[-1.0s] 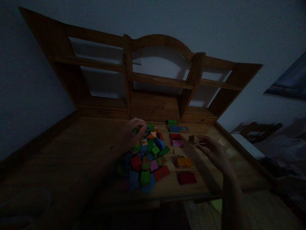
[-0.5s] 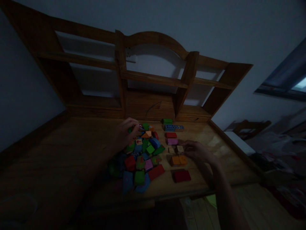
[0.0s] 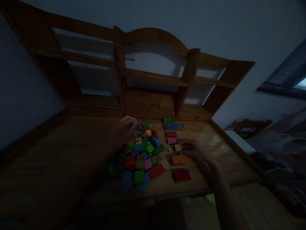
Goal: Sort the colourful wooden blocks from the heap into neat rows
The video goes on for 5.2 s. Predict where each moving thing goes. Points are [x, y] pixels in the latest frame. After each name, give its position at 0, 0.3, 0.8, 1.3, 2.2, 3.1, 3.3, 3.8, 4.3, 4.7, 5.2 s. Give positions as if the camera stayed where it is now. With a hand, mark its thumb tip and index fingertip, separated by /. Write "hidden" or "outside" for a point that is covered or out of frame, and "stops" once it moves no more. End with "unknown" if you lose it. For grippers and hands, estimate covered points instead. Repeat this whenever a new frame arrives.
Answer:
red semicircle block: hidden hidden hidden hidden [137, 132] [132, 128] [136, 125] [148, 136] [155, 143] [190, 130] [183, 134]
left hand: [137, 123]/[139, 126] [137, 123]/[139, 124] [131, 140]/[137, 133] [134, 141]/[139, 131] [139, 132]/[141, 127] [133, 125]/[134, 125] [130, 123]/[133, 122] [143, 132]/[148, 131] [147, 139]/[148, 136] [118, 110]/[123, 118] unknown
right hand: [180, 153]/[178, 147] [185, 150]/[183, 147] [200, 150]/[198, 149] [199, 151]/[197, 150] [198, 151]/[196, 152] [199, 152]/[196, 152] [199, 152]/[196, 151] [175, 154]/[177, 141] [153, 148]/[153, 138] [186, 131]/[188, 129] [183, 137]/[181, 132]

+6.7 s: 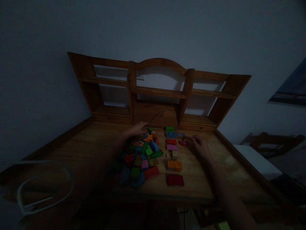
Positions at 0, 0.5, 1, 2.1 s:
left hand: [148, 132]/[149, 125] [150, 132]/[154, 131] [148, 133]/[151, 129] [147, 149]/[151, 137]

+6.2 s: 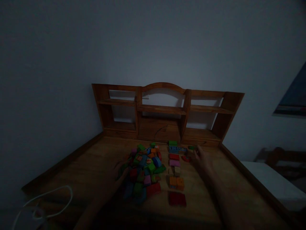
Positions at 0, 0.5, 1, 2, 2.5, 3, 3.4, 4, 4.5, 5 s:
light blue rectangular block: hidden [145, 159] [144, 153] [148, 138] [180, 133] [173, 147] stops
left hand: [128, 167]/[131, 161] [141, 168]/[149, 155] [142, 161]/[145, 150] [142, 152]/[139, 138] [135, 142]/[137, 136] unknown
right hand: [194, 147]/[192, 146] [192, 150]/[190, 151] [187, 149]/[186, 151] [146, 137]/[146, 133] [180, 133]/[184, 139] [172, 145]/[172, 145] [174, 149]/[173, 147] [175, 150]/[173, 147] [175, 151]/[174, 148] [174, 149]/[172, 145]

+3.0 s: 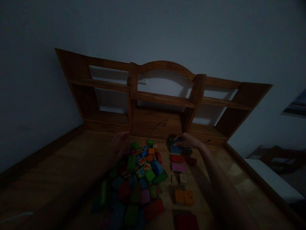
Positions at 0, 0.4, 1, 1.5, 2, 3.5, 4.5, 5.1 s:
blue semicircle block: hidden hidden hidden hidden hidden [138, 159] [138, 161] [139, 144]
orange number 5 tile: [141, 162] [141, 162] [141, 162] [141, 162] [141, 162] [144, 160] hidden [147, 155]
right hand: [175, 145]/[174, 143] [176, 149]/[174, 146] [177, 150]/[174, 146] [177, 151]/[175, 147] [176, 149]/[172, 143] [147, 163]/[146, 162] [151, 159]/[148, 160] [150, 158]/[147, 157]

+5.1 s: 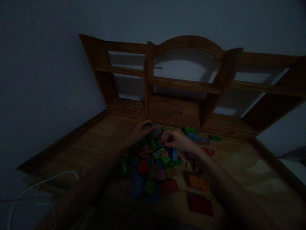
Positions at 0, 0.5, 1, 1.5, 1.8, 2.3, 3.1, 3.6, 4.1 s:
blue semicircle block: [155, 129] [152, 126] [151, 125] [162, 133] [161, 138] [222, 118] [218, 145] stops
orange number 5 tile: [163, 140] [162, 140] [158, 144] [156, 147] stops
left hand: [156, 127]/[153, 129] [154, 124]/[152, 127] [153, 123]/[152, 126] [159, 136]/[159, 134] [158, 133]/[157, 136] [146, 118]/[150, 124] [147, 120]/[149, 125] stops
right hand: [166, 144]/[163, 142] [161, 145]/[161, 140] [159, 146]/[158, 143] [166, 134]/[157, 121] [163, 142]/[160, 136] [220, 123]/[220, 119] [220, 148]/[216, 144] [223, 148]/[218, 144] [222, 149]/[217, 144]

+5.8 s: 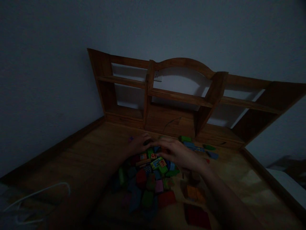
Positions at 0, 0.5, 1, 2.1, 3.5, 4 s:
thin plain wooden stick: [143, 162] [143, 162] [142, 162] [142, 162] [143, 162] [160, 140]
left hand: [152, 144]/[153, 143] [152, 142]/[152, 143] [151, 142]/[153, 143] [151, 142]/[152, 143] [149, 135]/[150, 136] [149, 135]/[150, 136]
right hand: [159, 154]/[149, 146] [159, 170]/[146, 167] [158, 170]/[138, 171] [150, 168]/[144, 164] [148, 163]/[148, 161] [167, 145]/[164, 142]

